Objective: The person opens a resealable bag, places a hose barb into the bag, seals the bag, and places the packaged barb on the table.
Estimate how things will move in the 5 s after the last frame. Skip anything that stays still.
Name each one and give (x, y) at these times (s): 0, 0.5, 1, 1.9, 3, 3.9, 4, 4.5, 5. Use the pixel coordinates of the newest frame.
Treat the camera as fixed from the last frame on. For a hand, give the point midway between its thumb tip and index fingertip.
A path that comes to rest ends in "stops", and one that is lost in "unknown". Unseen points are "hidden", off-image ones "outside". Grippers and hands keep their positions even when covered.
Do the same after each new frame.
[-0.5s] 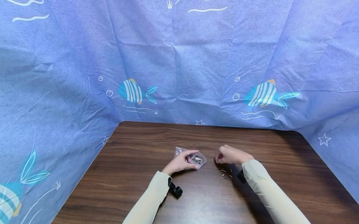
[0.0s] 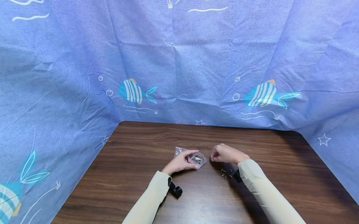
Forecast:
small metal hose barb: (212, 159) (206, 157) (203, 156) hidden hidden hidden hidden hidden hidden
small metal hose barb: (231, 171) (231, 171) (231, 171) (231, 171) (231, 171) (230, 170) (230, 171) (228, 169) (225, 166)
right hand: (213, 161) (208, 159) (205, 159) (209, 161) (228, 168) (230, 172) (230, 172) (228, 170) (226, 166)

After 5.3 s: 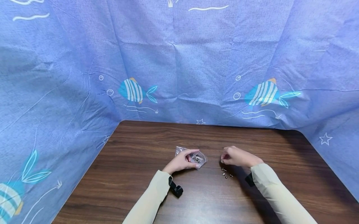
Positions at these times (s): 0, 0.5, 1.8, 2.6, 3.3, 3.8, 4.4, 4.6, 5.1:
small metal hose barb: (222, 162) (214, 158) (204, 154) hidden hidden hidden hidden hidden hidden
right hand: (224, 162) (216, 158) (204, 156) (208, 159) (221, 166) (223, 169) (222, 168) stops

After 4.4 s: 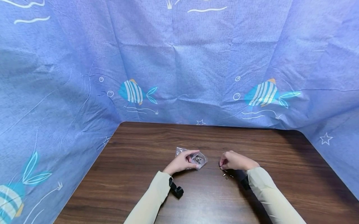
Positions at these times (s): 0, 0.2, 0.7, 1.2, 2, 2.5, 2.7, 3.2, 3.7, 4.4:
small metal hose barb: (222, 169) (221, 168) (220, 166) (216, 161) (207, 157) (204, 156) (204, 156) hidden hidden hidden
right hand: (222, 169) (222, 169) (222, 167) (218, 162) (208, 158) (205, 158) (205, 158) (205, 158) (208, 160) (219, 164)

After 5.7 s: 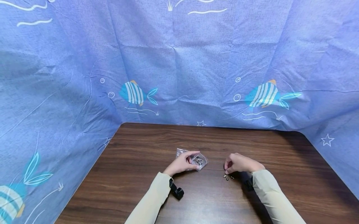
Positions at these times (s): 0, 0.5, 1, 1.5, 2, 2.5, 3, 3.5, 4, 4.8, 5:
small metal hose barb: (226, 172) (227, 172) (226, 172) (224, 168) (217, 162) (210, 158) (205, 156) hidden hidden hidden hidden
right hand: (228, 174) (228, 174) (228, 173) (225, 170) (219, 162) (212, 159) (205, 158) (206, 159) (211, 162) (223, 172) (225, 173)

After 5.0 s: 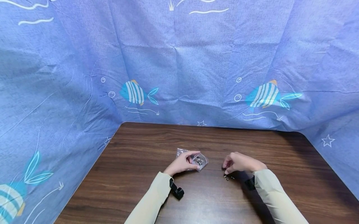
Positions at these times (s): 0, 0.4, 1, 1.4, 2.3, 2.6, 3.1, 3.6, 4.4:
small metal hose barb: (233, 178) (232, 178) (232, 177) (232, 177) (225, 164) (222, 162) (216, 158) (208, 156) (205, 156)
right hand: (226, 173) (232, 178) (234, 180) (234, 179) (226, 166) (223, 164) (217, 160) (210, 157) (206, 157)

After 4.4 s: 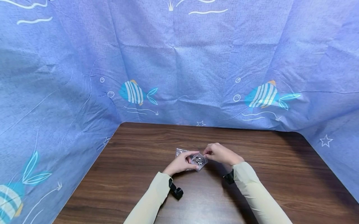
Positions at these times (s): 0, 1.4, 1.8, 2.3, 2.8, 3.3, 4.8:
small metal hose barb: (224, 177) hidden (224, 177) (223, 175) (222, 173) (219, 169) (205, 156)
right hand: (205, 157) (222, 175) (224, 178) (224, 176) (224, 174) (220, 170) (205, 158)

